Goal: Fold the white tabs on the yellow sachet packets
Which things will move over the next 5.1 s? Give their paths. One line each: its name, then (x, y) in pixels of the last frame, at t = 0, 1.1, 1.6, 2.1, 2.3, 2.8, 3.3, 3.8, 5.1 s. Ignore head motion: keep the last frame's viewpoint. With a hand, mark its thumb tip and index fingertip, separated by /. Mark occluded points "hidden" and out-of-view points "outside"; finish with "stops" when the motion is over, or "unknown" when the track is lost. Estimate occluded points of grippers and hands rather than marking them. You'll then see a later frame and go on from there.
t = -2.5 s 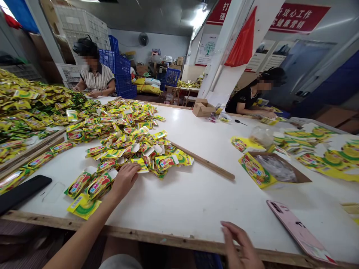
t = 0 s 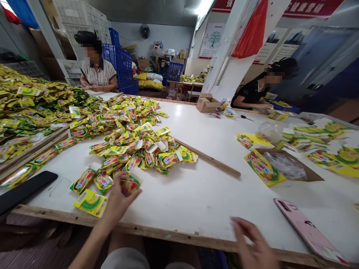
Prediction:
yellow sachet packet: (130, 185) (164, 217) (164, 213) (164, 213) (165, 211) (176, 215) hidden hidden hidden
yellow sachet packet: (170, 158) (170, 158) (170, 158) (170, 158) (170, 158) (170, 158) (172, 165) (174, 201) (167, 213)
left hand: (139, 189)/(129, 174) (165, 203)/(167, 202) (165, 197)/(168, 198) (165, 195)/(168, 194) (166, 195)/(168, 196) (165, 197)/(169, 191) (171, 174)/(174, 160) (175, 204)/(169, 189) (167, 194)/(168, 194)
right hand: (218, 220)/(219, 217) (171, 204)/(168, 202) (171, 197)/(170, 199) (171, 194)/(170, 197) (171, 194)/(170, 197) (187, 206)/(182, 206) (213, 221)/(212, 219) (180, 201)/(183, 198) (173, 195)/(172, 197)

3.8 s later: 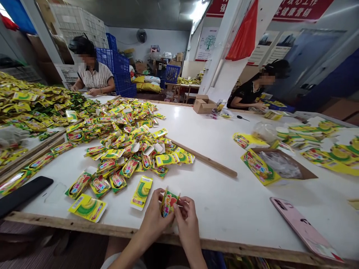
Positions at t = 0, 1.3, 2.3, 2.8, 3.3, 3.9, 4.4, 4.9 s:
yellow sachet packet: (169, 203) (162, 215) hidden hidden hidden hidden hidden hidden
yellow sachet packet: (142, 192) (142, 192) (152, 196) (163, 215) (160, 216) (159, 216) (182, 218) hidden
left hand: (171, 206)/(165, 191) (163, 196)/(164, 196) (146, 201)/(150, 194) (160, 207)/(160, 197) (160, 201)/(160, 193) (162, 196)/(162, 197) (168, 184)/(169, 179) (165, 172)/(166, 163)
right hand: (175, 203)/(179, 200) (168, 197)/(168, 198) (197, 226)/(196, 215) (168, 206)/(177, 197) (168, 199)/(168, 195) (165, 196)/(165, 199) (193, 215)/(191, 213) unknown

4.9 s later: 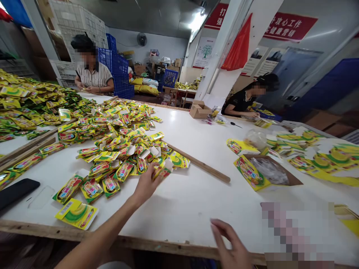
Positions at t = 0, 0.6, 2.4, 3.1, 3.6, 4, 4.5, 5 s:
yellow sachet packet: (163, 169) (155, 221) hidden hidden hidden hidden hidden hidden
yellow sachet packet: (125, 170) (125, 170) (132, 182) (152, 223) (152, 224) (152, 222) (189, 231) hidden
yellow sachet packet: (77, 214) (77, 214) (77, 214) (77, 214) (77, 214) (77, 214) (77, 214) (109, 221)
yellow sachet packet: (68, 189) (68, 189) (68, 189) (68, 189) (68, 189) (68, 189) (68, 189) (100, 192)
yellow sachet packet: (91, 190) (91, 190) (91, 190) (91, 190) (91, 190) (91, 190) (91, 190) (109, 196)
yellow sachet packet: (111, 185) (111, 185) (111, 185) (111, 185) (111, 185) (111, 185) (111, 185) (121, 186)
left hand: (161, 176)/(162, 167) (155, 215)/(157, 200) (133, 187)/(128, 176) (153, 208)/(156, 207) (154, 205)/(156, 206) (155, 200)/(156, 202) (122, 194)/(124, 184) (111, 182)/(109, 173)

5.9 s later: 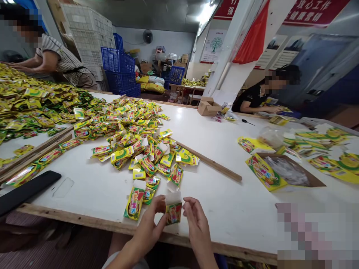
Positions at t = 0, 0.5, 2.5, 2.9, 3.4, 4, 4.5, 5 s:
yellow sachet packet: (135, 203) (135, 203) (142, 203) (170, 212) (170, 215) (170, 216) (177, 220) hidden
yellow sachet packet: (148, 194) (148, 194) (148, 194) (148, 194) (148, 194) (148, 194) (148, 194) (162, 204)
left hand: (167, 214)/(168, 198) (170, 209)/(173, 201) (143, 200)/(139, 187) (167, 209)/(166, 195) (166, 207)/(170, 197) (170, 201)/(171, 200) (163, 206)/(166, 199) (152, 201)/(150, 201)
right hand: (186, 202)/(183, 202) (181, 208)/(179, 202) unknown

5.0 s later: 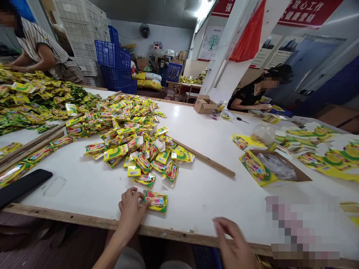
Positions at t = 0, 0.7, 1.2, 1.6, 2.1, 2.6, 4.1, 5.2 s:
yellow sachet packet: (155, 200) (160, 209) (157, 209) (157, 207) (176, 213) hidden hidden hidden
yellow sachet packet: (171, 173) (171, 173) (171, 173) (171, 173) (171, 173) (171, 178) (163, 211) (199, 223)
left hand: (146, 198)/(145, 198) (158, 202)/(159, 198) (159, 203)/(161, 202) (159, 198)/(161, 197) (160, 200)/(164, 197) (166, 187)/(167, 177) (161, 199)/(162, 193) (150, 188)/(151, 180)
right hand: (217, 226)/(215, 222) (167, 205)/(165, 198) (165, 203)/(161, 201) (166, 198)/(164, 199) (188, 213)/(186, 211) unknown

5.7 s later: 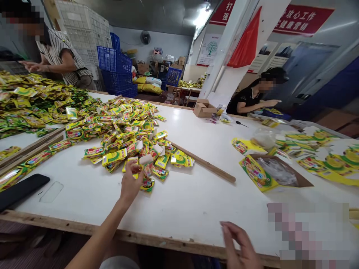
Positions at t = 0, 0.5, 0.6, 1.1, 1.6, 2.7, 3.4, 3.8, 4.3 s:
yellow sachet packet: (143, 164) (162, 217) (160, 217) (159, 221) (160, 220) hidden hidden hidden hidden
yellow sachet packet: (131, 171) (131, 171) (131, 171) (131, 171) (131, 171) (130, 171) (158, 216) (156, 216) (155, 217)
left hand: (144, 170)/(138, 162) (156, 210)/(159, 198) (157, 210)/(160, 202) (160, 207)/(163, 205) (160, 204)/(162, 203) (137, 176)/(132, 172) (158, 211)/(160, 196) (156, 204)/(158, 197) (157, 201)/(158, 200)

